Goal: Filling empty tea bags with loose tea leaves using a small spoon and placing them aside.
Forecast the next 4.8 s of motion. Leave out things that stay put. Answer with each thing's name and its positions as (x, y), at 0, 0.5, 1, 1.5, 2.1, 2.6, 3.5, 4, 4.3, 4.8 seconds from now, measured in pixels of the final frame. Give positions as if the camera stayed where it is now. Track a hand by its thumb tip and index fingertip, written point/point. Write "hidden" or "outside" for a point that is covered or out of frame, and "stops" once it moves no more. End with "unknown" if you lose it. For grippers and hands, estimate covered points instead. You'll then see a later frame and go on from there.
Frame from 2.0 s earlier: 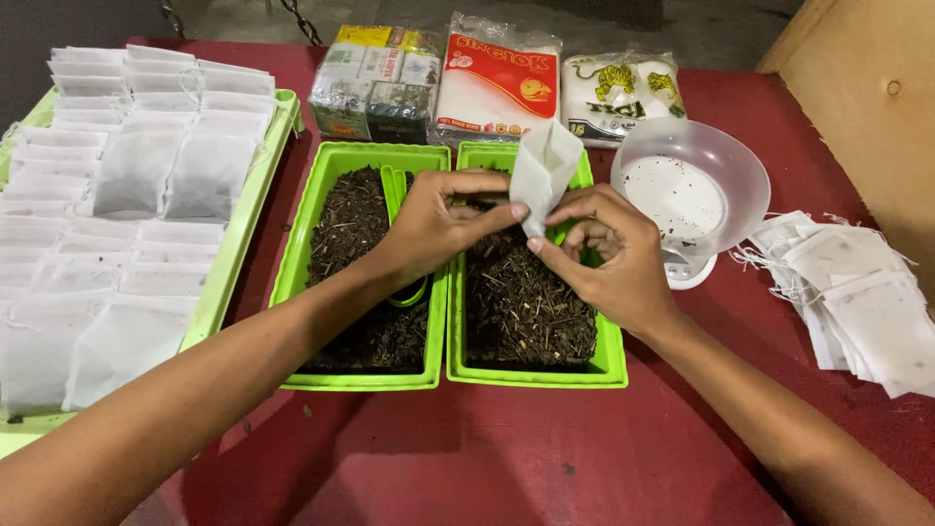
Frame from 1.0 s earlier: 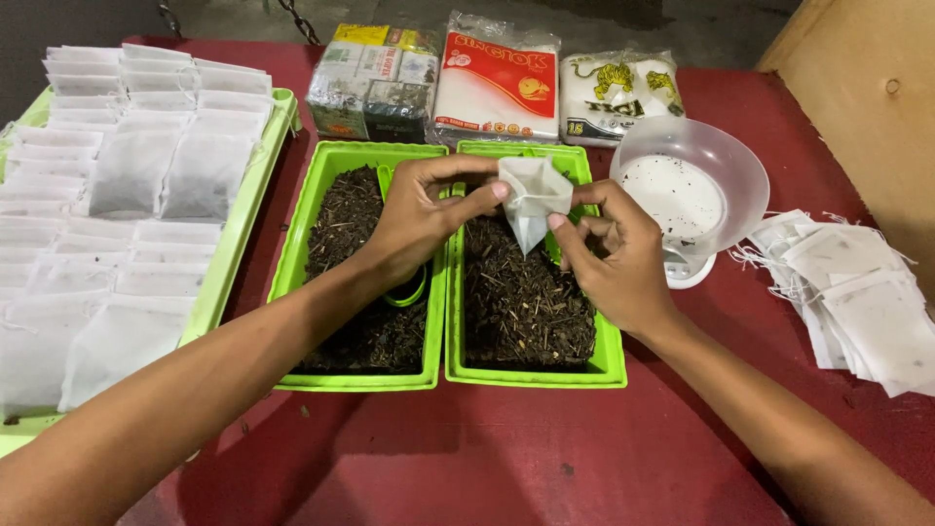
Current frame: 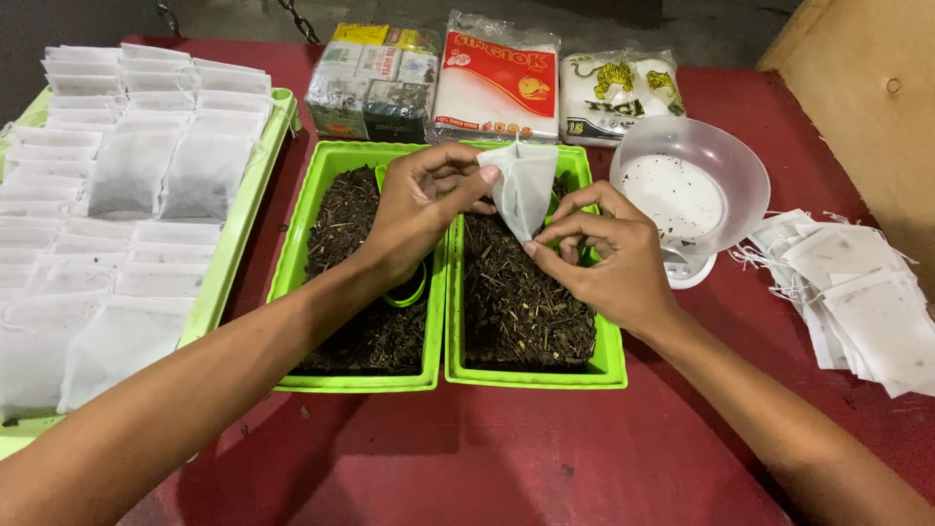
white drawstring tea bag: (523, 186) (495, 180) (478, 187) (492, 162) (489, 166) (491, 167) (503, 178) (507, 182) stops
green plastic spoon: (557, 209) (557, 209) (545, 213) (566, 187) (528, 221) (496, 251) (516, 259) (505, 288) (506, 302) (517, 281)
left hand: (495, 175)/(501, 163) (464, 157)/(480, 146) (458, 165)/(471, 145) (459, 155)/(470, 140) (464, 153)/(469, 150) (468, 152)/(474, 152) (485, 168)/(489, 159) (490, 175)/(493, 165) stops
right hand: (539, 246)/(541, 238) (562, 224)/(558, 203) (551, 210)/(540, 155) (567, 174)/(570, 169) (532, 202)/(531, 194) (493, 247)/(494, 232) (527, 234)/(519, 233) (517, 267)/(509, 265) (517, 283)/(503, 278) (534, 257)/(517, 241)

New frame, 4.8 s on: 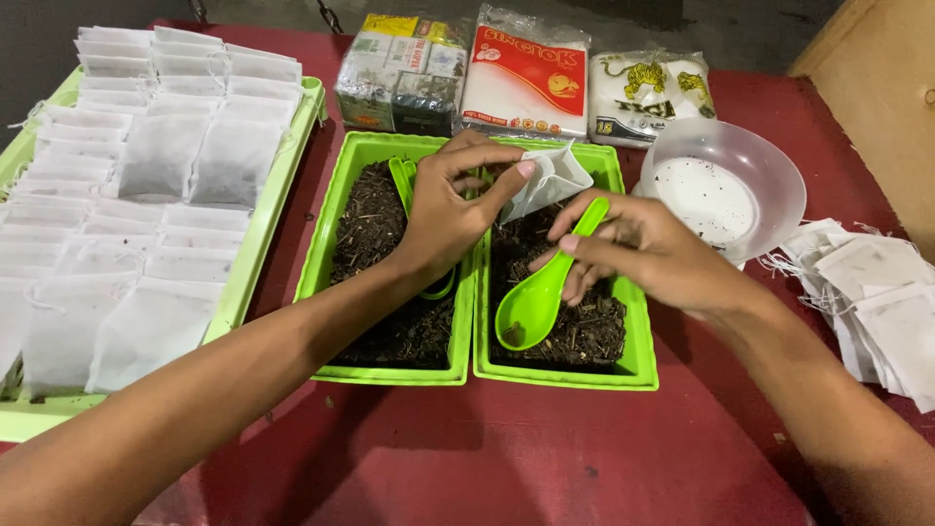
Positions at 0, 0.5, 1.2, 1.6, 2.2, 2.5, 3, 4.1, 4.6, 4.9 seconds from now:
white drawstring tea bag: (546, 180) (548, 197) (555, 198) (543, 175) (536, 178) (543, 183) (544, 184) (546, 187) stops
green plastic spoon: (549, 278) (688, 145) (676, 138) (666, 154) (611, 199) (611, 192) (613, 187) (623, 180) (673, 132) (694, 124)
left hand: (528, 173)/(531, 158) (535, 176)/(539, 161) (539, 179)/(545, 163) (515, 156)/(529, 143) (517, 157)/(527, 142) (521, 159)/(528, 152) (520, 164)/(528, 155) (528, 163)/(532, 148) (533, 173)/(537, 159) (535, 173)/(539, 158)
right hand: (567, 254)/(548, 238) (726, 107)/(731, 103) (700, 132)/(712, 128) (683, 123)/(738, 61) (622, 176)/(626, 125) (629, 169)/(633, 128) (634, 163)/(643, 132) (648, 165)/(653, 153) (701, 111)/(725, 110) (745, 102)/(778, 120)

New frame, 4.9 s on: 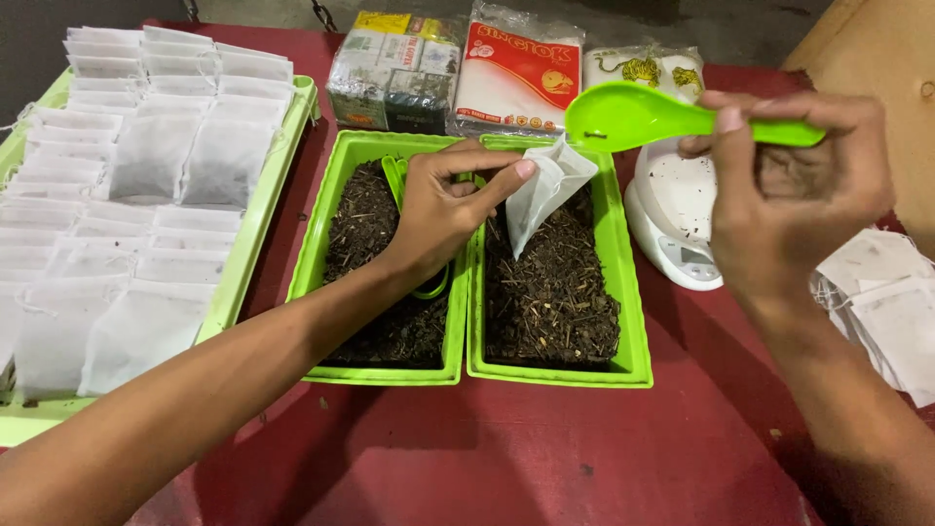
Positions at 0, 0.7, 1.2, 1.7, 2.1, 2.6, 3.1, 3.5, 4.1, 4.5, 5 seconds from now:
white drawstring tea bag: (544, 190) (540, 174) (540, 175) (532, 195) (575, 143) (586, 136) (584, 156) (583, 151) (567, 157) (584, 147) (585, 148)
green plastic spoon: (684, 121) (614, 183) (611, 206) (603, 218) stops
left hand: (528, 172)/(532, 156) (513, 161)/(525, 143) (501, 155)/(515, 139) (505, 162)/(525, 146) (491, 145)/(522, 150) (556, 202)/(552, 183) (552, 218)/(553, 205) (550, 212)/(554, 201) (556, 200)/(546, 217) (557, 216)/(536, 218) (549, 211)/(538, 204)
right hand: (738, 98)/(771, 116) (631, 160)/(631, 117) (611, 183)/(613, 108) (575, 208)/(568, 166) (603, 185)/(597, 184) (592, 198)/(581, 193) (575, 221)/(571, 196) (580, 215)/(568, 197) (566, 221)/(566, 197) (578, 218)/(574, 183) (574, 222)/(576, 179)

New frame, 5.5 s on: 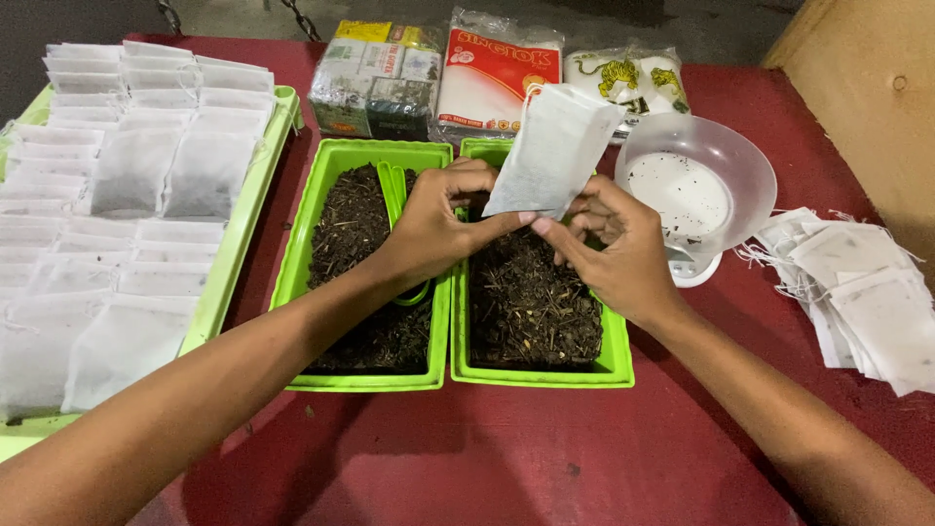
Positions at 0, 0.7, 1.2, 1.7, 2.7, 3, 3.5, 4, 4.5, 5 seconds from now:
white drawstring tea bag: (552, 152) (540, 141) (561, 158) (528, 156) (536, 226) (544, 220) (553, 163) (566, 165) (547, 186) (537, 202)
left hand: (530, 215)/(515, 213) (537, 207)/(525, 221) (532, 220)/(534, 189) (527, 210)/(534, 192) (525, 218)/(533, 168) (515, 207)/(535, 172) (511, 179)/(530, 187) (509, 183)/(515, 165) (534, 211)/(538, 183) (525, 200)/(524, 172)
right hand: (541, 224)/(550, 203) (561, 218)/(550, 191) (549, 216)/(547, 192) (550, 224)/(550, 205) (563, 228)/(547, 192) (564, 223)/(549, 187) (555, 224)/(548, 193) (555, 228)/(554, 208) (534, 238)/(554, 202) (559, 208)/(553, 197)

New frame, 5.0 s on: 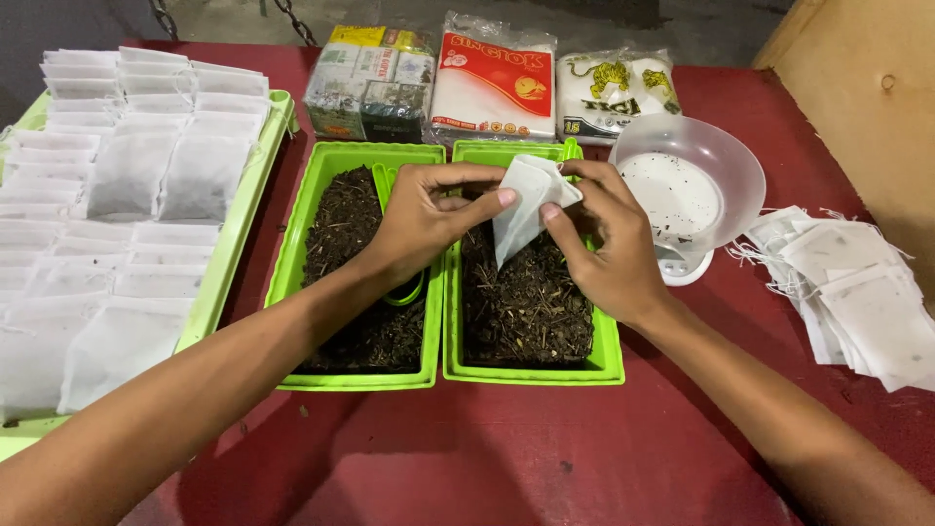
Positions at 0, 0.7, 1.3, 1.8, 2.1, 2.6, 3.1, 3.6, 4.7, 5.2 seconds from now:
white drawstring tea bag: (529, 203) (503, 185) (508, 192) (505, 195) (496, 198) (499, 200) (499, 199) (500, 200) (512, 200) (509, 196)
green plastic spoon: (570, 158) (554, 204) (561, 219) (565, 213) (567, 198) (573, 186) (562, 183) (577, 185) (632, 132) (616, 124)
left hand: (516, 201)/(516, 174) (483, 167)/(487, 155) (489, 172)/(492, 163) (489, 171)/(492, 162) (474, 176)/(475, 166) (477, 176)/(485, 167) (475, 172)/(480, 168) (480, 173)/(485, 169) (497, 180)/(501, 162) (489, 171)/(495, 153)
right hand: (551, 208)/(545, 198) (560, 210)/(551, 202) (552, 223)/(553, 217) (560, 197)/(554, 181) (576, 180)/(561, 170) (589, 168)/(577, 158) (578, 182)/(560, 174) (596, 170)/(579, 161) (673, 116)/(669, 116) (648, 134)/(649, 119)

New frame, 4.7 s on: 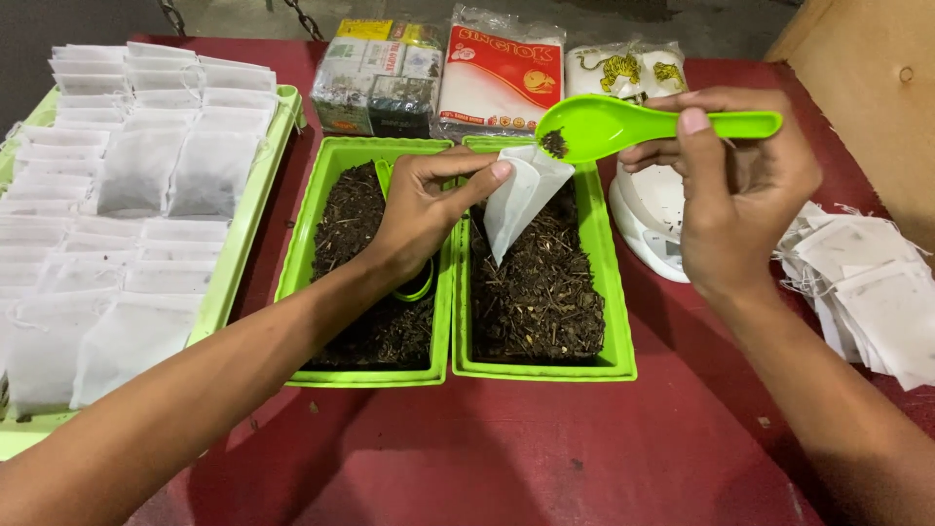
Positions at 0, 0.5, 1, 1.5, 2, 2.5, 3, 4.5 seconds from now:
white drawstring tea bag: (523, 196) (520, 192) (500, 180) (503, 180) (483, 173) (485, 173) (484, 175) (500, 182)
green plastic spoon: (650, 126) (635, 117) (596, 177) (581, 170) (575, 202) (570, 227) (578, 341) (602, 177)
left hand: (508, 176)/(512, 158) (500, 167)/(506, 148) (476, 150)/(484, 145) (480, 149)/(497, 140) (451, 138)/(467, 129) (461, 135)/(467, 135) (460, 138)/(466, 135) (484, 156)/(486, 142)
right hand: (690, 109)/(686, 109) (665, 128)/(666, 112) (603, 161)/(600, 121) (587, 177)/(570, 169) (582, 185)/(563, 170) (587, 242)/(563, 229) (584, 341)/(555, 343) (617, 157)/(600, 135)

